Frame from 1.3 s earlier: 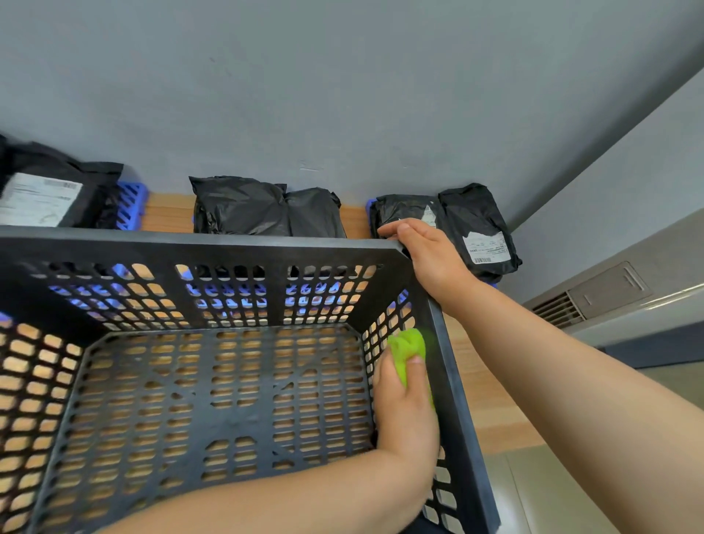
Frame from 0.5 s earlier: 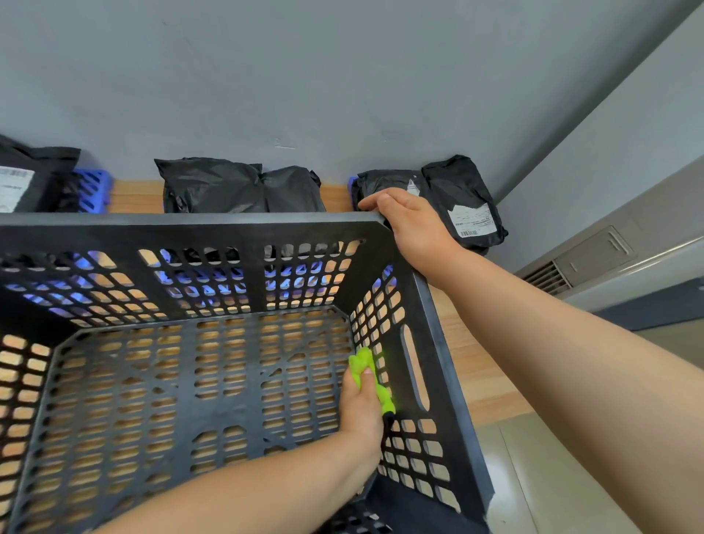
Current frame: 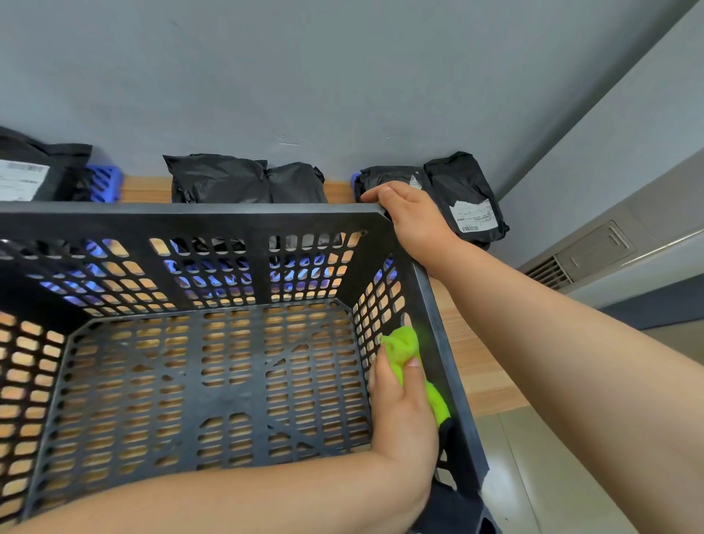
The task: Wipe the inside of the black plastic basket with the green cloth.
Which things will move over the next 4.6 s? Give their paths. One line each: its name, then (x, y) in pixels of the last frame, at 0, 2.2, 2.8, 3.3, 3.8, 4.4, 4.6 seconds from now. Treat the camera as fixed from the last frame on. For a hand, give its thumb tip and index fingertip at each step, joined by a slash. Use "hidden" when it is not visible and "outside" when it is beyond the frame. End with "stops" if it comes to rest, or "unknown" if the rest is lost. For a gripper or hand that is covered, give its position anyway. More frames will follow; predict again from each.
green cloth with black edge: (411, 366) hidden hidden (370, 407) (405, 358) (378, 287) (388, 278)
large black plastic basket: (220, 374) (225, 375) (214, 377) (211, 375) (216, 373) (224, 366) (221, 359)
right hand: (386, 187)/(361, 195) (382, 236)/(401, 196) (395, 232)/(400, 200) (402, 227)/(399, 199) (407, 228)/(399, 203) (412, 229)/(401, 208) (412, 232)/(401, 212)

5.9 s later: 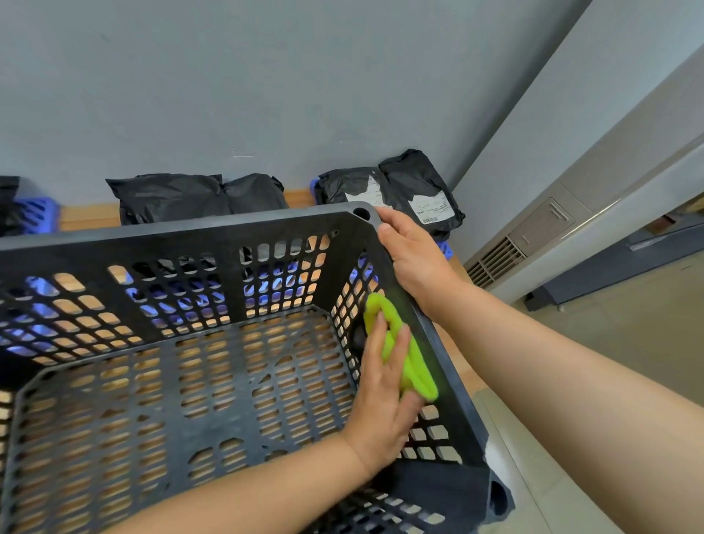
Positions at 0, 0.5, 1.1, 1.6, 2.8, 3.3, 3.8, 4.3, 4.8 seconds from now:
green cloth with black edge: (400, 350) (363, 311) (411, 412) (367, 334) (349, 327) (385, 431) (426, 439) (458, 441) (323, 438)
large black plastic basket: (204, 385) (209, 385) (206, 389) (207, 385) (207, 382) (209, 386) (207, 394) (190, 409) (168, 439)
left hand: (428, 377)/(410, 321) (369, 301)/(354, 271) (396, 370)/(376, 365) (352, 314)/(336, 306) (340, 305)/(333, 302) (371, 390)/(360, 399) (409, 387)/(443, 410) (472, 412)/(454, 403) (352, 443)/(324, 383)
right hand: (379, 224)/(362, 209) (378, 227)/(363, 214) (379, 221)/(363, 213) (378, 223)/(362, 215) (378, 226)/(363, 217) (379, 224)/(365, 216) (380, 223)/(362, 217) (382, 226)/(369, 221) (373, 243)/(362, 203)

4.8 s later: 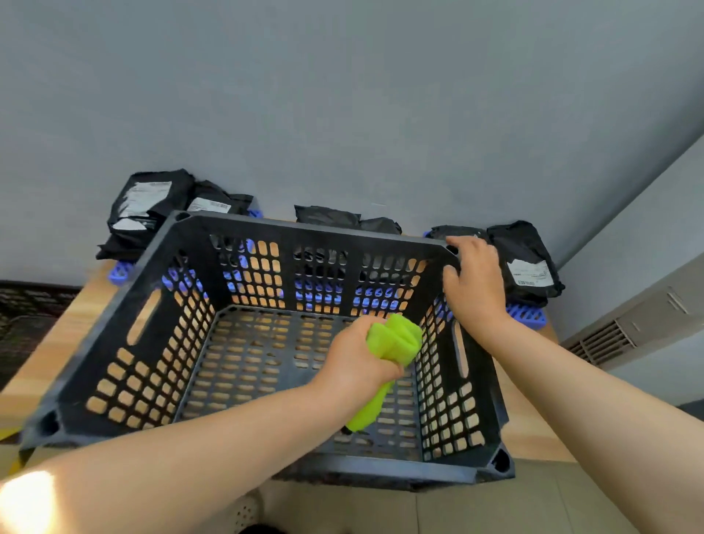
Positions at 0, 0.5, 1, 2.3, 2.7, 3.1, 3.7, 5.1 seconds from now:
green cloth with black edge: (387, 358) (266, 284) (278, 293) (371, 252) (292, 237) (306, 246) (408, 264) (329, 283)
large black plastic basket: (292, 358) (298, 352) (298, 352) (295, 343) (291, 339) stops
left hand: (404, 368)/(397, 327) (276, 285)/(262, 246) (276, 288)/(285, 227) (256, 214)/(248, 233) (249, 204)/(252, 228) (248, 204)/(248, 230) (251, 207)/(242, 229) (252, 222)/(282, 202)
right hand: (452, 265)/(450, 239) (276, 253)/(268, 265) (287, 276)/(289, 261) (361, 255)/(392, 251) (268, 243)/(308, 233) (298, 255)/(324, 239) (404, 267)/(426, 262) (333, 287)/(334, 276)

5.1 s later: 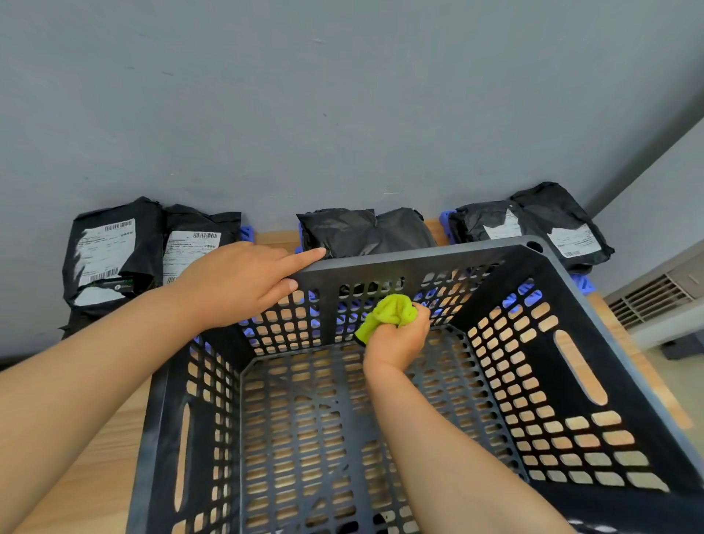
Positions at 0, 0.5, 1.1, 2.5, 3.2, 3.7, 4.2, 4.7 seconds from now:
green cloth with black edge: (388, 316) (392, 316) (463, 300) (458, 316) (329, 351) (378, 347) (443, 329) (353, 337)
large black plastic basket: (380, 407) (375, 408) (368, 406) (377, 398) (375, 397) (374, 395) (372, 399) (368, 417)
left hand: (299, 278)/(330, 238) (297, 276)/(329, 239) (291, 280)/(326, 244) (299, 273)/(330, 240) (302, 274)/(330, 240) (300, 271)/(330, 238) (298, 271)/(325, 239) (225, 259)/(243, 261)
right hand: (394, 319)/(394, 307) (393, 319)/(395, 306) (466, 305)/(489, 297) (461, 319)/(467, 307) (327, 367)/(321, 358) (392, 355)/(390, 356) (446, 346)/(451, 332) (346, 372)/(341, 342)

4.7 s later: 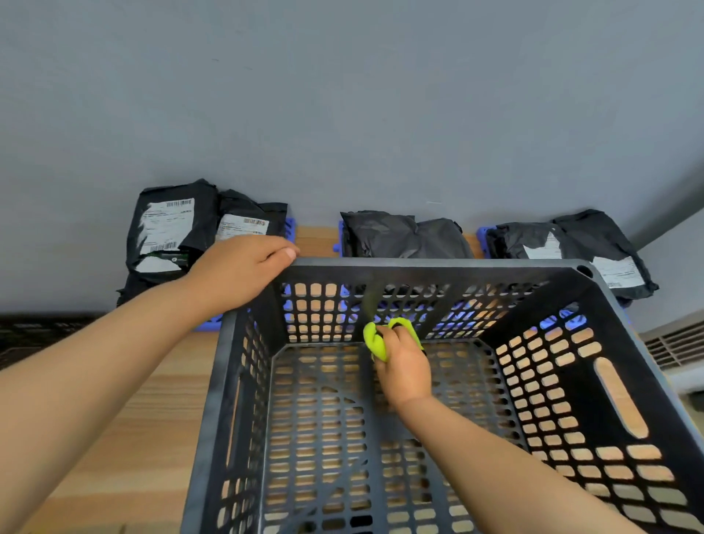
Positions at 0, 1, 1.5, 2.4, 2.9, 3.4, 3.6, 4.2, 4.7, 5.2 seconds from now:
green cloth with black edge: (387, 337) (304, 339) (301, 341) (337, 348) (368, 319) (378, 325) (371, 344) (392, 330) (406, 313) (404, 360)
large black plastic basket: (407, 413) (387, 402) (387, 398) (393, 401) (403, 407) (406, 404) (405, 401) (414, 408) (414, 405) (411, 400)
left hand: (290, 246)/(302, 249) (278, 235)/(297, 241) (280, 237)/(299, 242) (283, 240)/(298, 245) (302, 253)/(299, 265) (304, 254)/(302, 252) (313, 257)/(299, 249) (317, 257)/(302, 244) stops
right hand: (377, 370)/(375, 340) (309, 352)/(294, 337) (306, 339)/(300, 338) (342, 358)/(339, 356) (365, 318)/(362, 316) (387, 333)/(375, 330) (389, 360)/(377, 355) (400, 335)/(391, 332) (411, 297)/(389, 283) (406, 355)/(384, 342)

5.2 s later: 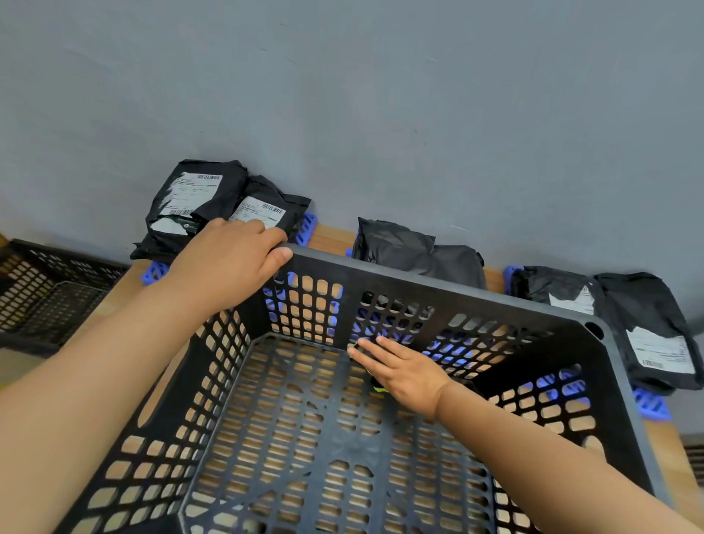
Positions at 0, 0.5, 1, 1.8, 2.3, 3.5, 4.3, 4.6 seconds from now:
green cloth with black edge: (378, 381) (391, 340) (399, 333) (425, 350) (456, 333) (475, 358) (526, 356) (487, 379)
right hand: (382, 376)/(363, 356) (400, 346)/(382, 324) (427, 371)/(411, 355) (436, 371)/(430, 354) (482, 361)/(455, 347) (475, 415)/(479, 409) (506, 380)/(505, 358) (471, 395)/(465, 374)

